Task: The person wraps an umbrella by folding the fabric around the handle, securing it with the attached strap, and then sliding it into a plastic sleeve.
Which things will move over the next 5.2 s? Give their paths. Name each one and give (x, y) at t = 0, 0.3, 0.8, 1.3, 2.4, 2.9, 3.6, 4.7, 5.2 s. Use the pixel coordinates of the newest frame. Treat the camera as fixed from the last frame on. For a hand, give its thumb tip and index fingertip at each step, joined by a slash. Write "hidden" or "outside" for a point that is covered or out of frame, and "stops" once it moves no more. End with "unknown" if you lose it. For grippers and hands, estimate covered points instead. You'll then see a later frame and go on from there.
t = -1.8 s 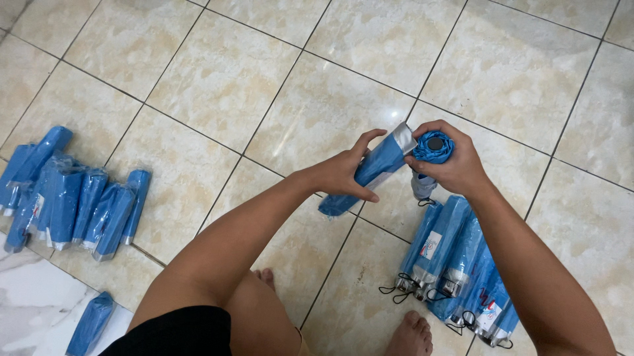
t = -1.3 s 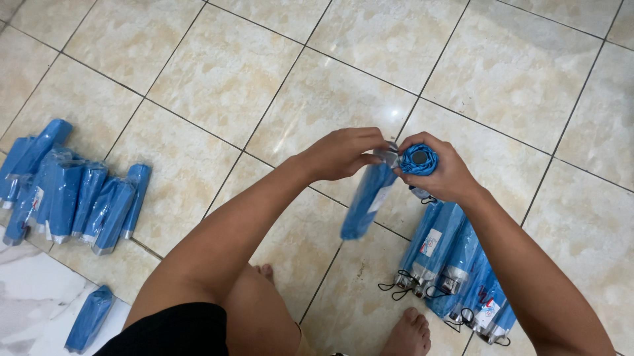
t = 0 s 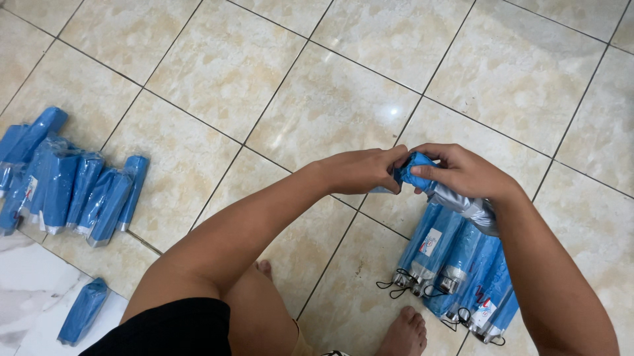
folded blue and silver umbrella: (448, 194) (445, 195) (440, 202) (442, 205) (433, 210) (430, 211) (420, 180) (412, 195) (399, 186)
blue umbrella sleeve in clear plastic: (382, 187) (386, 182) (352, 198) (380, 194) (376, 194) (355, 151) (381, 97) (349, 69) (332, 65)
left hand: (382, 174)/(397, 185) (379, 173)/(393, 182) (378, 176)/(386, 187) (381, 182)/(391, 193) (374, 195)/(390, 204) (377, 185)/(391, 193) (401, 113)/(365, 110) (398, 95)/(357, 91) (380, 87)/(346, 91)
right hand: (411, 169)/(400, 162) (422, 178)/(410, 161) (410, 190)/(406, 174) (410, 179)/(397, 165) (401, 205)/(394, 181) (397, 197)/(398, 157) (395, 178)/(403, 146) (396, 151)/(420, 128) (370, 186)/(394, 138)

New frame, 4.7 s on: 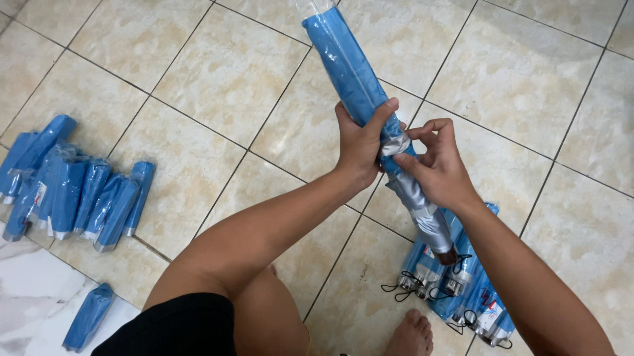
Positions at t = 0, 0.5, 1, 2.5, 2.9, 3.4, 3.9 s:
folded blue and silver umbrella: (414, 196) (401, 187) (411, 186) (387, 138) (376, 127) (376, 128) (371, 127)
blue umbrella sleeve in clear plastic: (352, 74) (335, 71) (339, 66) (297, 51) (285, 39) (298, 36) (301, 37)
left hand: (399, 99)/(360, 95) (382, 91)/(349, 95) (386, 89)/(352, 83) (376, 84)/(363, 83) (370, 80)/(357, 77) (388, 94)/(362, 76) (370, 80)/(350, 65)
right hand: (398, 154)/(421, 131) (374, 188)/(395, 141) (394, 162)/(392, 130) (400, 169)/(400, 134) (393, 171)/(402, 143) (382, 166)/(403, 122) (378, 162)/(379, 118)

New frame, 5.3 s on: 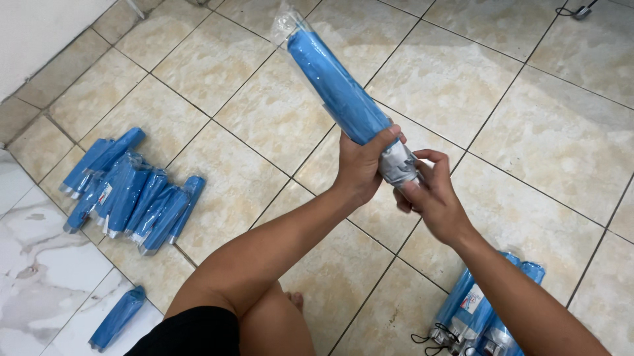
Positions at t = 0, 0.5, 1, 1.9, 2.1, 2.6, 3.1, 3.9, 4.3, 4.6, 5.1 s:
blue umbrella sleeve in clear plastic: (342, 97) (350, 98) (371, 116) (436, 188) (459, 212) (468, 201) stops
left hand: (401, 127)/(385, 122) (414, 146)/(390, 136) (417, 173)/(404, 156) (341, 195)/(332, 174) (335, 203)/(330, 180) (341, 202)/(344, 179) (353, 196)/(354, 175) (361, 148)/(360, 135) (375, 88)/(375, 72) (366, 83)/(366, 72) outside
right hand: (407, 185)/(414, 157) (397, 188)/(406, 156) (425, 193)/(437, 132) (424, 215)/(428, 199) (442, 235)/(450, 220) (439, 238)/(449, 210) (375, 242)/(376, 211) (420, 204)/(430, 182) (437, 58)/(447, 32) outside outside

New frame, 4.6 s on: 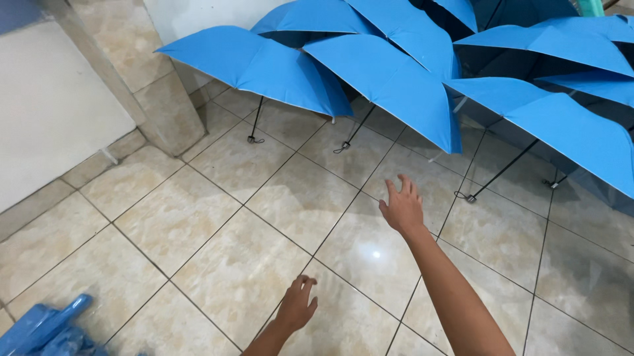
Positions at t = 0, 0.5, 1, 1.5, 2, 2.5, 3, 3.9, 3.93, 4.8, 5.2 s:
blue umbrella with silver lining: (388, 81) (388, 81) (388, 81) (383, 101) (402, 155) (445, 270) (427, 347) (385, 209) (383, 211) (398, 232) (418, 252)
left hand: (315, 298)/(316, 284) (346, 178)/(343, 156) (368, 141)/(371, 117) (369, 129)/(377, 120) (390, 195)/(389, 196) (443, 350)/outside outside outside/(136, 344) (173, 353)/(131, 339) outside outside
right hand: (382, 203)/(388, 183) (373, 148)/(372, 125) (375, 138)/(377, 112) (369, 149)/(371, 132) (380, 225)/(382, 208) outside outside (341, 341)/(337, 332) (340, 339)/(337, 331) outside/(373, 338) outside/(379, 348)

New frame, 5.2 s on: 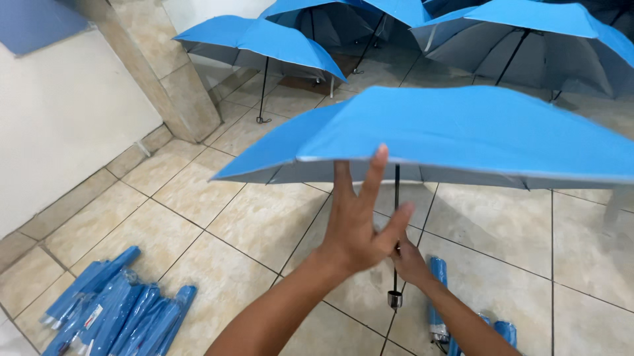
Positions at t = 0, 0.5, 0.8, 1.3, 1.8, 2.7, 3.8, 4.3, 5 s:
blue umbrella with silver lining: (416, 138) (361, 165) (301, 206) (311, 213) (312, 219) (316, 227) (343, 235) (337, 248) (345, 255)
left hand: (408, 209)/(381, 151) (347, 198)/(355, 179) (326, 210)/(313, 197) (323, 225)/(317, 224) (322, 228)/(320, 235) (323, 233)/(325, 235) (344, 231)/(341, 230) (343, 233)/(343, 228) (315, 286)/(316, 275)
right hand: (388, 241)/(395, 214) (404, 184)/(393, 198) (396, 169)/(368, 192) (303, 214)/(300, 213) (302, 222)/(300, 222) (322, 208)/(318, 211) (332, 206)/(337, 209) (346, 204)/(347, 206) (353, 209)/(355, 208)

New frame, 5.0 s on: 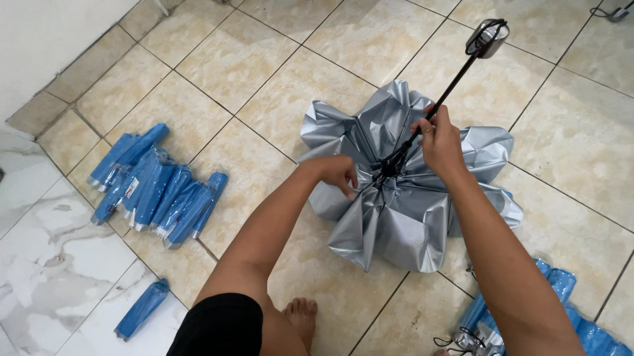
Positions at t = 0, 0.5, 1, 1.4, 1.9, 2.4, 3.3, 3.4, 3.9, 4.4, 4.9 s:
blue umbrella with silver lining: (398, 173) (398, 174) (403, 173) (408, 169) (426, 168) (427, 173) (432, 178) (432, 179) (437, 178) stops
left hand: (353, 198)/(356, 187) (383, 162)/(378, 166) (362, 176)/(363, 169) (370, 152)/(355, 158) (383, 182)/(404, 152) (376, 183)/(386, 158) (364, 171)/(367, 151) (361, 166)/(366, 151) (373, 161)/(386, 160) (382, 162)/(373, 153) (401, 200)/(428, 170)
right hand: (424, 116)/(425, 114) (385, 159)/(389, 152) (410, 145)/(410, 144) (420, 145)/(421, 142) (401, 142)/(412, 145) (413, 140)/(419, 142) (417, 166)/(423, 165) (422, 167)/(427, 166) (433, 162)/(438, 161) (430, 162)/(435, 160) (426, 157)/(437, 158)

